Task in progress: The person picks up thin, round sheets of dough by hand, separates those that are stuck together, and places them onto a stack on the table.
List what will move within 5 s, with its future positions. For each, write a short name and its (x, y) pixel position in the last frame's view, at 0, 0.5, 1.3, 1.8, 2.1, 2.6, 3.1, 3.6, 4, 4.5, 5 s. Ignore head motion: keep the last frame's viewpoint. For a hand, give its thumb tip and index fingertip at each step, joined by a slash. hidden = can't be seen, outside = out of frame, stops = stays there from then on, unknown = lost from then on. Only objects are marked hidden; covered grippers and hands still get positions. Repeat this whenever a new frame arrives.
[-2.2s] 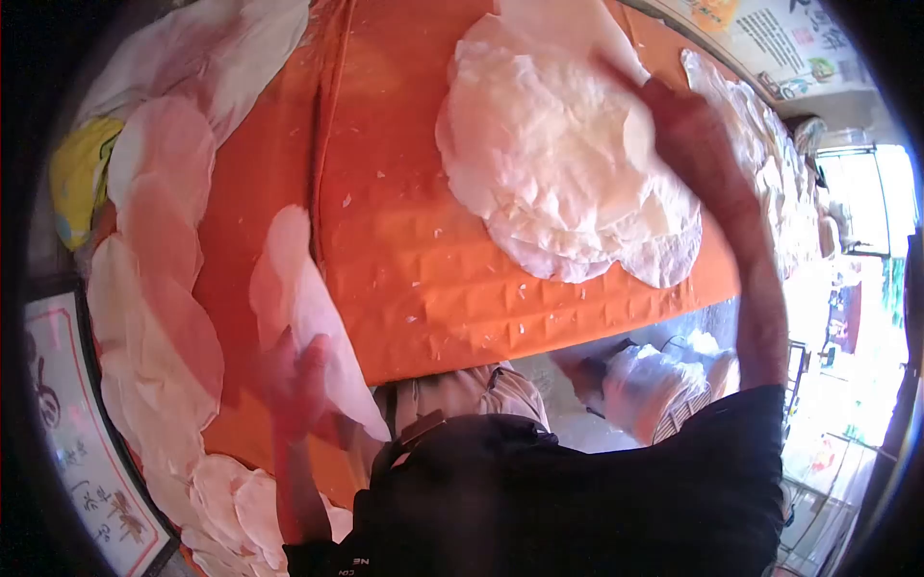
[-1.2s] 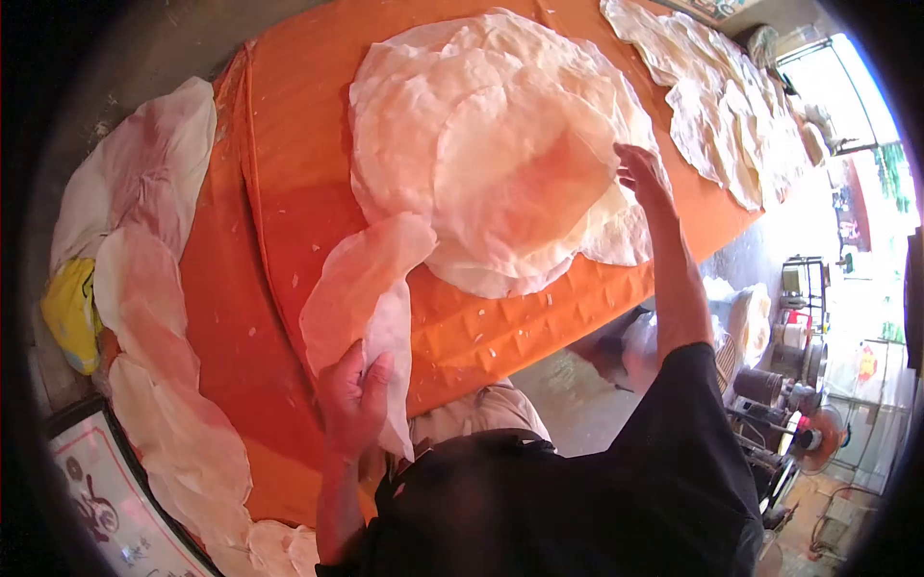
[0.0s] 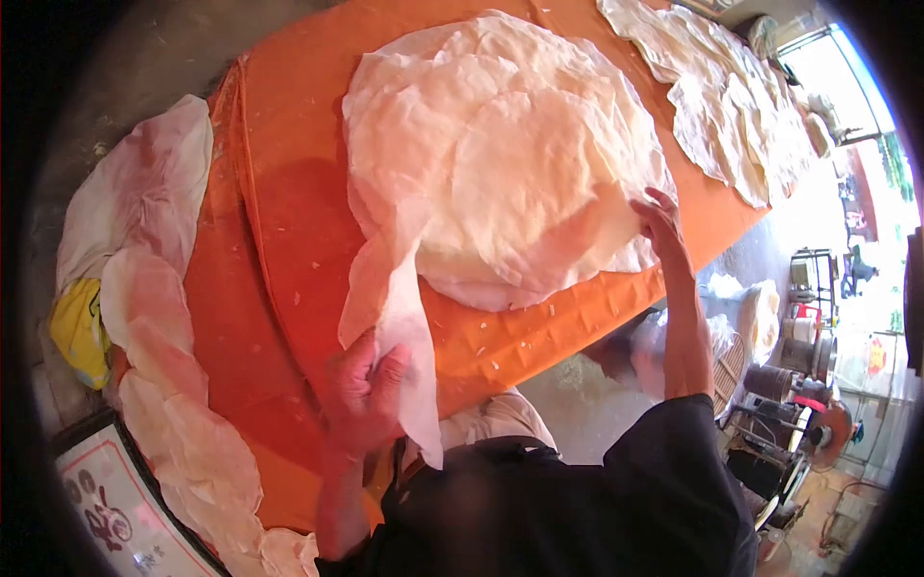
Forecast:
thin round dough sheet: (387, 296) (406, 305) (394, 196) (329, 189) hidden hidden hidden hidden hidden hidden hidden
thin round dough sheet: (146, 307) (146, 307) (146, 307) (136, 302) (188, 314) (264, 330) (285, 324) (286, 321) (288, 322) (334, 228) (417, 150)
thin round dough sheet: hidden hidden hidden (134, 302) (192, 312) (275, 324) (298, 320) (301, 319) (303, 321) (316, 336) (321, 316)
left hand: (401, 349)/(408, 338) (505, 351)/(508, 310) (203, 324)/(188, 317) (175, 317)/(173, 312) (239, 369)/(236, 364) (298, 420)/(309, 397) (281, 381)/(285, 365) (280, 379)/(289, 369) (287, 381)/(294, 369) (284, 405)/(285, 391) (270, 391)/(284, 371)
right hand: (635, 201)/(642, 191) (497, 238)/(477, 233) (453, 221)/(424, 189) (308, 304)/(290, 283) (247, 267)/(251, 287) (311, 302)/(310, 284) (299, 394)/(294, 375) (294, 385)/(296, 372) (284, 378)/(294, 358) (384, 168)/(378, 161) (438, 211)/(426, 183)

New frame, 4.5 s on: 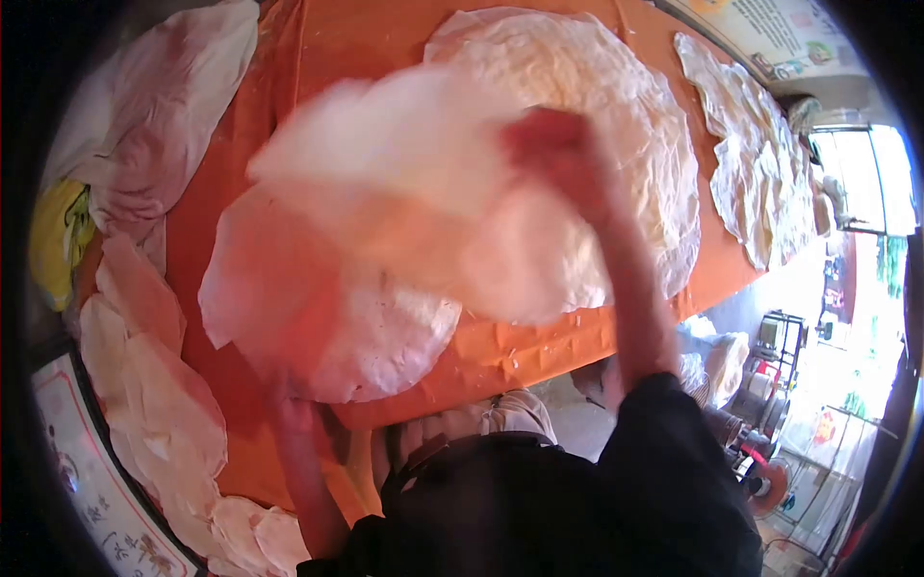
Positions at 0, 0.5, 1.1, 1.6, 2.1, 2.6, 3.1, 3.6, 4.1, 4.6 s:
thin round dough sheet: (426, 188) (526, 132) hidden hidden hidden hidden hidden hidden hidden hidden
thin round dough sheet: (325, 296) (345, 277) (516, 80) (512, 144) (512, 144) (512, 144) (512, 144) (512, 144) hidden hidden
thin round dough sheet: (141, 296) (141, 296) (141, 296) (135, 292) (254, 310) (308, 306) (303, 299) (311, 283) (527, 102) (545, 124)
thin round dough sheet: hidden hidden hidden (131, 296) (255, 309) (312, 303) (302, 305) (300, 340) (326, 316) (311, 321)
left hand: (277, 370)/(279, 353) (274, 357)/(291, 334) (241, 337)/(238, 328) (164, 341)/(158, 335) (339, 412)/(324, 403) (271, 413)/(277, 380) (278, 398)/(285, 389) (276, 409)/(277, 410) (269, 416)/(277, 416) (220, 400)/(211, 370)
right hand: (518, 144)/(506, 132) (529, 202)/(522, 168) (642, 94)/(636, 83) (513, 194)/(512, 167) (305, 300)/(304, 283) (404, 275)/(402, 241) (298, 410)/(281, 377) (315, 297)/(312, 292) (648, 107)/(652, 108) (668, 157)/(669, 139)

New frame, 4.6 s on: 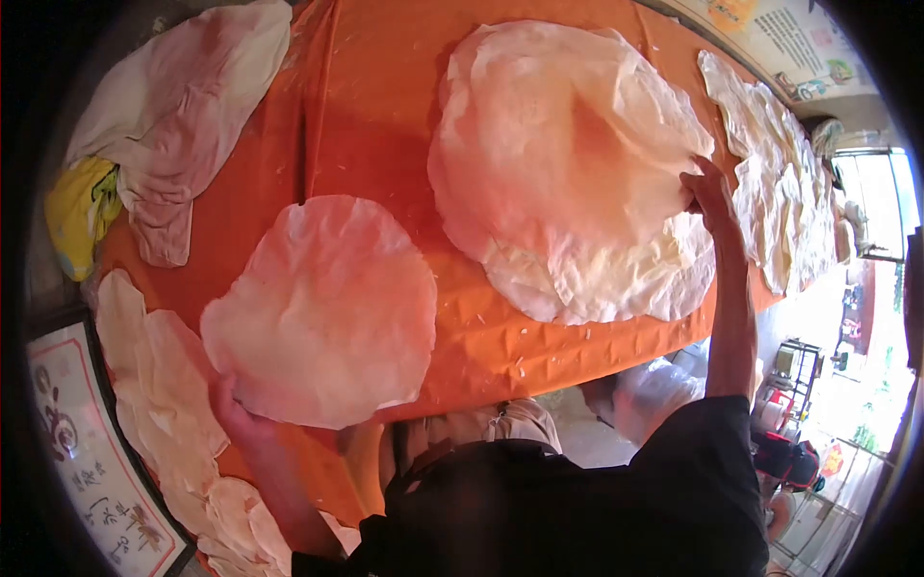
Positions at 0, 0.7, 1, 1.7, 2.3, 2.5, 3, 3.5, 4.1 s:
thin round dough sheet: (563, 137) (616, 159) hidden hidden hidden hidden hidden hidden hidden
thin round dough sheet: (325, 313) (529, 189) (535, 197) stops
thin round dough sheet: (180, 378) (180, 378) (180, 378) (201, 389) (247, 352) (265, 306) (640, 3) (612, 130) (759, 78)
thin round dough sheet: hidden hidden hidden (116, 402) (111, 357) (120, 330) (183, 366) (298, 370) (326, 345)
thin round dough sheet: hidden hidden hidden (116, 402) (110, 360) (119, 332) (177, 373) (294, 384) (340, 349)
left hand: (229, 377)/(224, 349) (555, 307)/(554, 272) (434, 350)/(421, 319) (241, 438)/(235, 434) (158, 373)/(148, 366) (151, 371)/(146, 360) (238, 394)/(236, 388) (341, 402)/(333, 408) (362, 379)/(348, 395)
right hand: (683, 174)/(686, 156) (706, 219)/(723, 205) (532, 256)/(538, 219) (197, 381)/(207, 387) (274, 327)/(284, 326) (271, 265)/(271, 264) (709, 47)/(676, 10) (614, 135)/(644, 117) (799, 67)/(789, 46)

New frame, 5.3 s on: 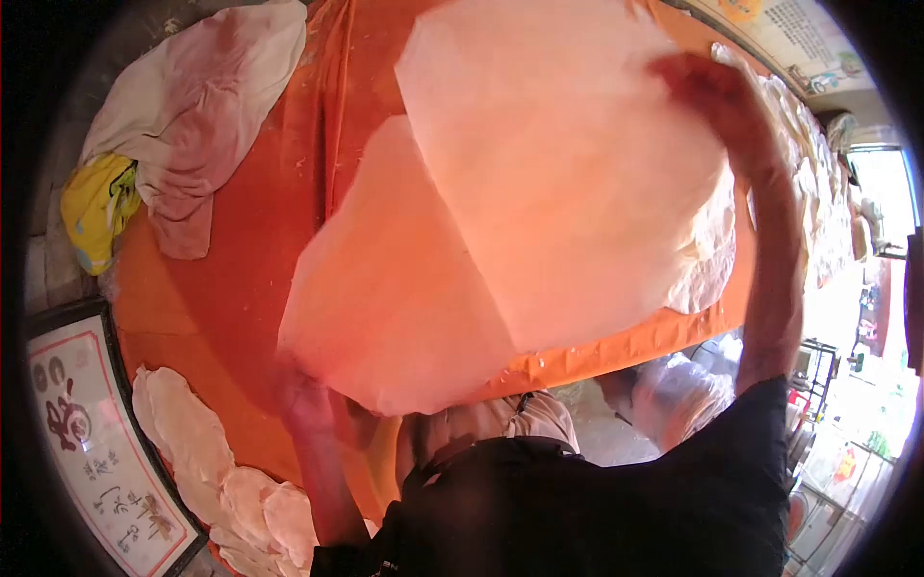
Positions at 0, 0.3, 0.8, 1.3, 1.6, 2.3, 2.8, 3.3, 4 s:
thin round dough sheet: (563, 159) (623, 62) (554, 164) (548, 160) (562, 157) hidden hidden hidden hidden
thin round dough sheet: (390, 288) (359, 287) (346, 299) (355, 303) (346, 325) (540, 158) (548, 184) (548, 184) hidden
thin round dough sheet: (311, 532) (311, 532) (311, 532) (311, 532) (311, 532) (311, 532) (311, 532) (313, 539) (291, 537)
left hand: (278, 366)/(286, 344) (267, 381)/(270, 356) (274, 389)/(269, 370) (284, 386)/(283, 366) (196, 362)/(212, 297) (390, 374)/(389, 361) (370, 465)/(357, 454) (379, 564)/(383, 556) (334, 550)/(329, 536)
right hand: (671, 92)/(653, 73) outside (556, 251)/(555, 237) (650, 138)/(664, 133) (526, 199)/(515, 210) (639, 131)/(642, 109) (435, 225)/(426, 196) (323, 521)/(328, 514) (310, 533)/(297, 516)

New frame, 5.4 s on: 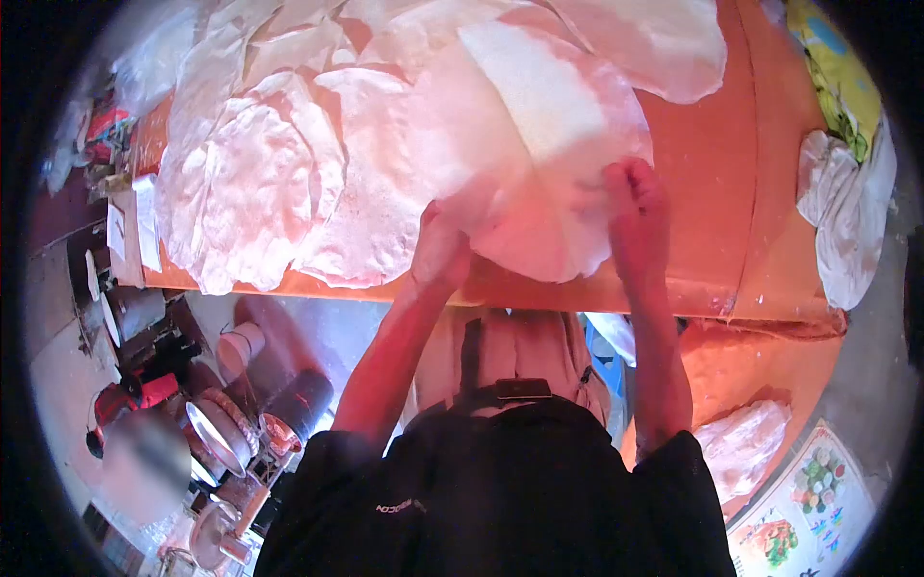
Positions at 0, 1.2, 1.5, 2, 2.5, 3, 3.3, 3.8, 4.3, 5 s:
thin round dough sheet: (527, 151) (723, 151) (728, 149) (712, 142) stops
thin round dough sheet: (650, 40) (650, 40) (650, 40) outside (500, 109) (512, 112) (524, 108) (530, 107) (537, 106) (673, 137)
thin round dough sheet: hidden hidden hidden outside (499, 108) (512, 112) (524, 108) (527, 111) (531, 111) (505, 161)
left hand: (477, 194)/(485, 194) (440, 163)/(461, 162) (455, 178)/(467, 172) (452, 155)/(468, 155) (381, 117)/(417, 107) (442, 137)/(445, 130) (434, 136)/(450, 126) (457, 147)/(465, 132) (458, 151)/(468, 143) (381, 159)/(390, 158)
right hand: (624, 166)/(615, 174) (807, 234)/(807, 219) (709, 127)/(728, 113) outside (508, 198)/(520, 194) (478, 179)/(486, 190) (465, 179)/(477, 184) (480, 180)/(486, 181) (486, 171)/(486, 177) (745, 136)/(742, 137)

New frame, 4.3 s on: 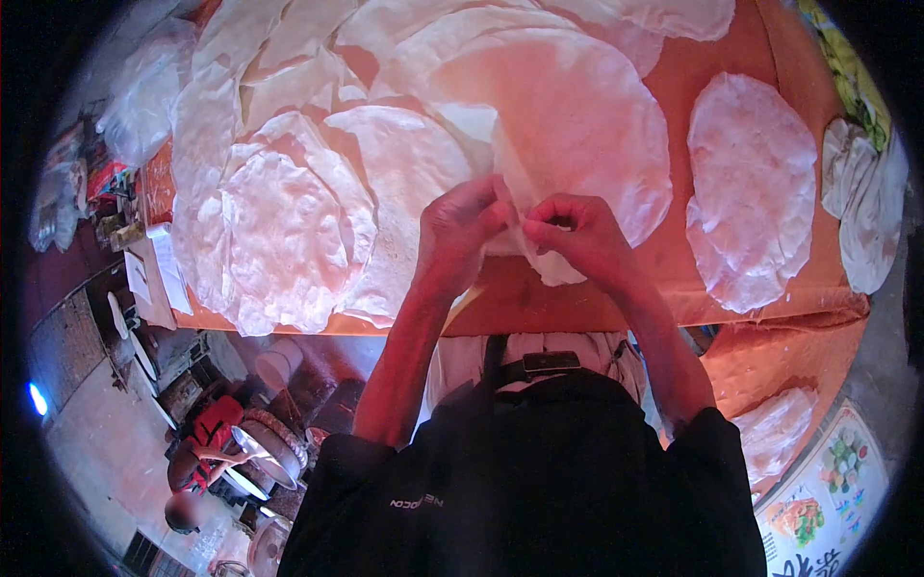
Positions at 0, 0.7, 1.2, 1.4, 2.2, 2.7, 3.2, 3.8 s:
thin round dough sheet: (577, 151) (716, 175) (771, 188) (771, 188) hidden hidden hidden hidden
thin round dough sheet: (570, 154) (540, 191) (546, 160) (595, 165) (767, 175) stops
thin round dough sheet: (513, 122) (513, 122) (513, 122) (513, 122) (517, 127) (603, 164) stops
thin round dough sheet: hidden hidden hidden hidden (521, 127) (603, 165) stops
left hand: (502, 210)/(510, 198) (416, 210)/(425, 207) (473, 180)/(498, 175) (500, 166)/(532, 163) (492, 286)/(506, 288) (487, 198)/(522, 185) (530, 205)/(548, 201) (539, 223)/(544, 222)
right hand: (532, 229)/(532, 232) (783, 171)/(778, 169) (646, 212)/(654, 180) (649, 198)/(637, 178) (595, 159)/(595, 166) (706, 238)/(710, 230) (583, 231)/(592, 214) (548, 225)/(554, 215)

